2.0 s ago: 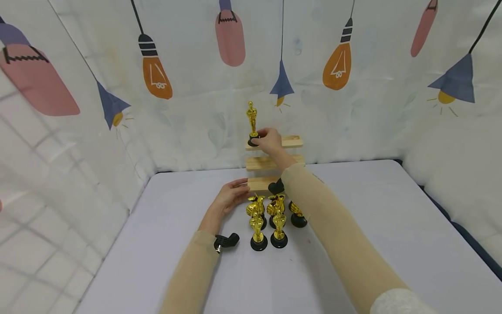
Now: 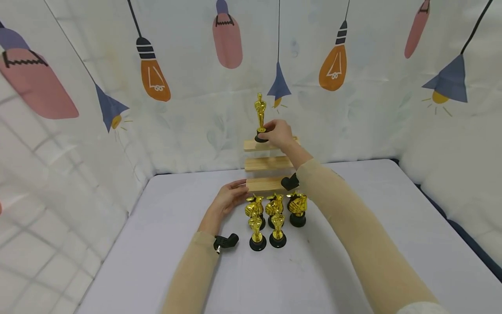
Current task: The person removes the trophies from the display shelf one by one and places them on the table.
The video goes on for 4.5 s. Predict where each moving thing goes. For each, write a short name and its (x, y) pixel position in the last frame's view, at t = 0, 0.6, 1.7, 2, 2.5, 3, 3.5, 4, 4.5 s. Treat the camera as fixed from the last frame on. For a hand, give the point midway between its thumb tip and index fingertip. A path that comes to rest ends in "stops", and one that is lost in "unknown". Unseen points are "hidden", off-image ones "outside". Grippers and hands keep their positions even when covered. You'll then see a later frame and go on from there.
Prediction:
gold statuette trophy with black base: (260, 117) (279, 110) (292, 138) (293, 144) (301, 155) (306, 168) (309, 186) (309, 202) (303, 217)
right hand: (253, 131) (270, 125) (284, 153) (286, 160) (292, 171) (296, 185) (299, 204) (299, 220) (296, 232)

